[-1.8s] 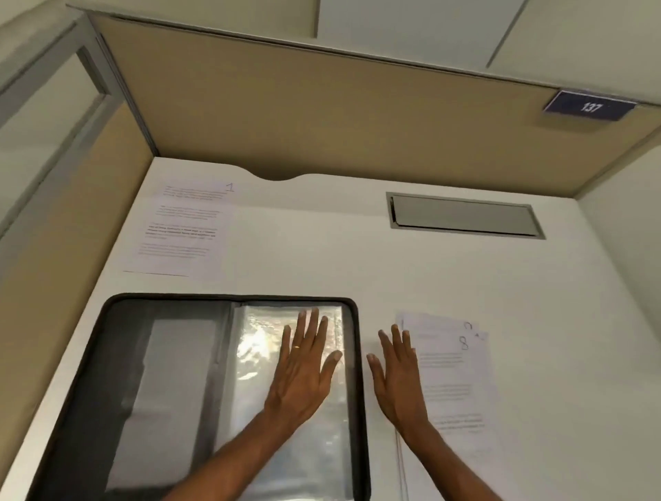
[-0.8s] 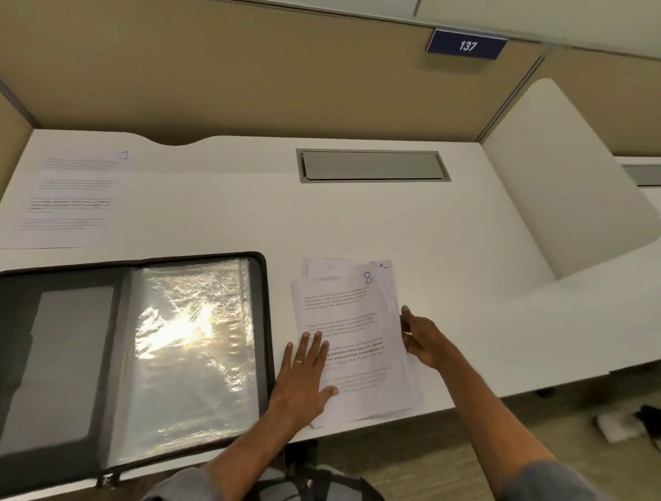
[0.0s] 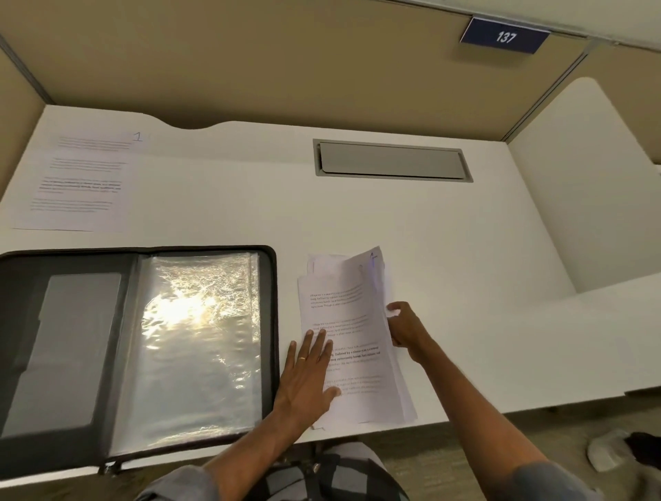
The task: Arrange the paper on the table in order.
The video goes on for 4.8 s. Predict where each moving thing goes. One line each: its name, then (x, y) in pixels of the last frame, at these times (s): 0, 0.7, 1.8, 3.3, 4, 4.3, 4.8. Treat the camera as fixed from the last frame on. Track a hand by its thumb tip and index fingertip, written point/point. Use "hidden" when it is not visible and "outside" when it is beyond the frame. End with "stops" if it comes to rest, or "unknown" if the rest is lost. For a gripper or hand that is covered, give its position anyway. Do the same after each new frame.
paper sheet numbered 2: hidden hidden hidden (421, 329) (497, 305) (446, 298) (288, 228)
paper sheet numbered 3: hidden hidden (421, 341) (413, 325) stops
paper sheet numbered 8: (348, 341) (356, 347) (356, 347) (322, 333) stops
paper sheet numbered 9: hidden hidden (415, 296) hidden (417, 310) stops
left hand: (341, 382)/(329, 334) (342, 384)/(327, 334) (338, 384)/(327, 335) (368, 384)/(348, 331) (439, 328)/(423, 320) (413, 305)/(405, 295) (237, 248)/(231, 240)
right hand: (378, 317)/(386, 312) (400, 314)/(400, 320) (398, 316)/(409, 307) (429, 336)/(430, 327) (539, 315)/(528, 308) (495, 306)/(481, 295) (330, 235)/(323, 221)

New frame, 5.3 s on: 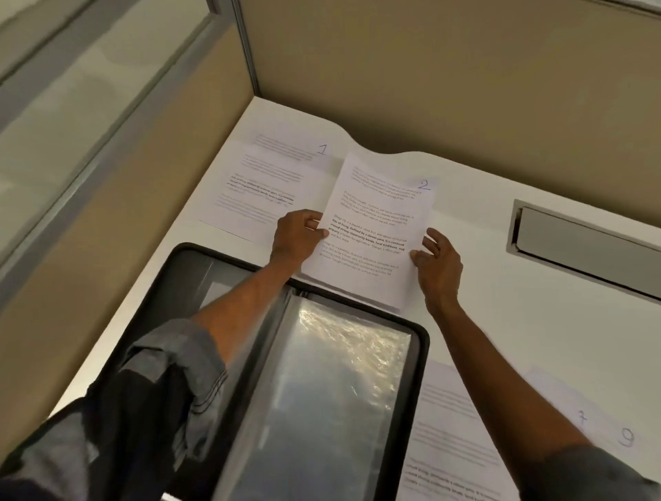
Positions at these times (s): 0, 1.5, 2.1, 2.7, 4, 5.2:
paper sheet numbered 2: (372, 229) (359, 219) stops
paper sheet numbered 3: outside outside outside outside outside (464, 252)
left hand: (327, 234)/(320, 219) (466, 489)/(461, 434) outside outside outside (424, 257)/(415, 233)
right hand: (415, 251)/(429, 232) (490, 488)/(520, 454) outside outside outside (507, 286)/(514, 267)

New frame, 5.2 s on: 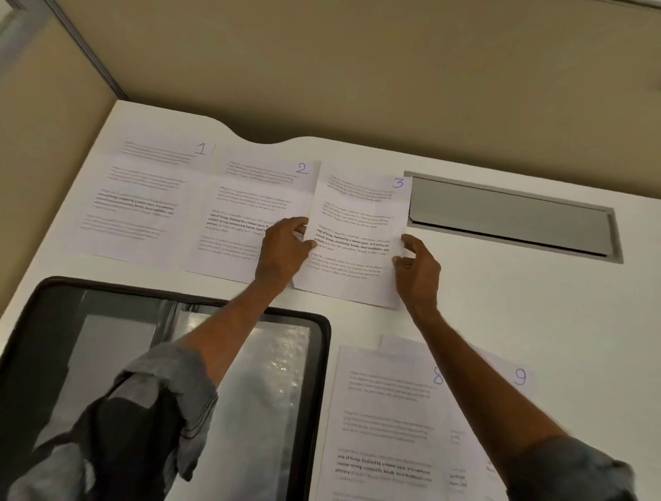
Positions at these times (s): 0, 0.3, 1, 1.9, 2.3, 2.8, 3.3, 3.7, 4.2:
paper sheet numbered 4: (479, 434) (479, 434) (479, 434) (479, 434) (479, 434) (485, 457) (491, 461) (514, 449) (632, 428)
left hand: (316, 245)/(305, 223) (326, 251)/(322, 228) (341, 269)/(333, 239) (413, 474)/(409, 425) outside/(427, 463) outside/(434, 464) outside/(429, 465) outside/(429, 481) (537, 485)/(516, 457)
right hand: (399, 260)/(404, 240) (360, 266)/(372, 240) (352, 269)/(367, 242) (440, 452)/(457, 413) (463, 481)/(484, 445) (485, 468)/(487, 453) (510, 469)/(517, 469) (576, 475)/(578, 470) outside

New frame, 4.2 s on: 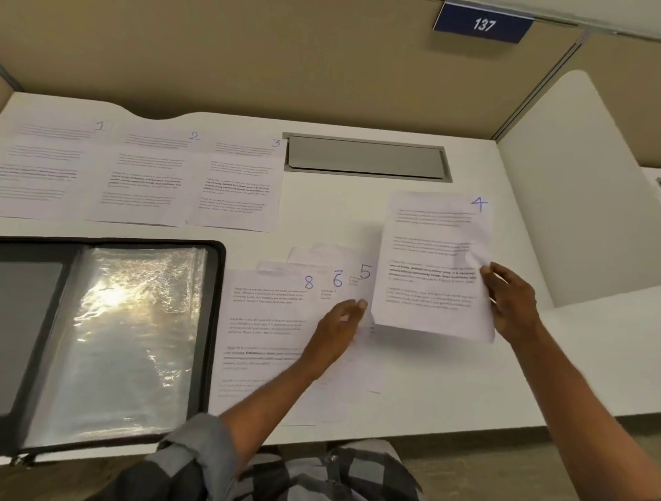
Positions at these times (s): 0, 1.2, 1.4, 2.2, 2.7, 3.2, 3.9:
paper sheet numbered 4: (435, 265) (326, 185) (327, 185) (322, 182) stops
left hand: (363, 302)/(362, 302) (304, 190)/(288, 175) (304, 195)/(294, 171) (283, 195)/(276, 180) (272, 199)/(252, 184) (274, 195)/(252, 182) (307, 247)/(288, 226)
right hand: (481, 270)/(483, 265) (364, 185)/(367, 174) (353, 189)/(368, 167) (326, 214)/(336, 189) (323, 214)/(331, 191) (324, 214)/(331, 191) (341, 247)/(348, 226)

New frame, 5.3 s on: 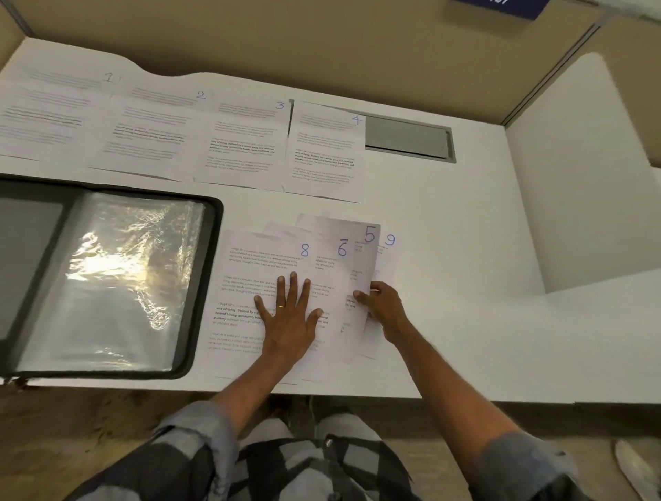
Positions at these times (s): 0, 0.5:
paper sheet numbered 5: (356, 286) (378, 289)
right hand: (357, 295)/(364, 291) (406, 297)/(402, 295)

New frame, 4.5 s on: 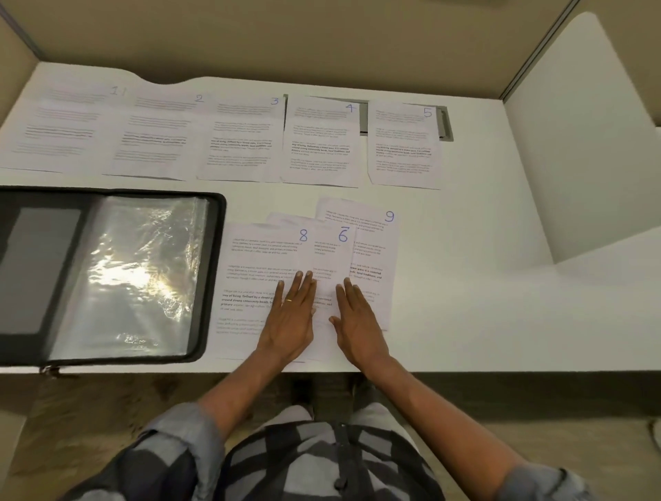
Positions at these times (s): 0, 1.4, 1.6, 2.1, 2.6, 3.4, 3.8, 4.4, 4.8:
paper sheet numbered 6: (328, 289) (366, 282) (381, 276) (449, 229) (482, 166) (482, 149) stops
left hand: (308, 313)/(309, 284) (336, 317)/(323, 286) (344, 301)/(327, 277) (413, 238)/(400, 226) (452, 170)/(448, 164) (454, 155)/(456, 147) (464, 170)/(463, 160) (472, 191)/(466, 174) (470, 188)/(461, 168)
right hand: (334, 314)/(343, 282) (411, 288)/(412, 279) (428, 279)/(429, 272) (504, 232)/(500, 224) (539, 171)/(532, 155) (491, 160)/(499, 151) (489, 160)/(501, 149) (487, 180)/(493, 163) (489, 181)/(496, 166)

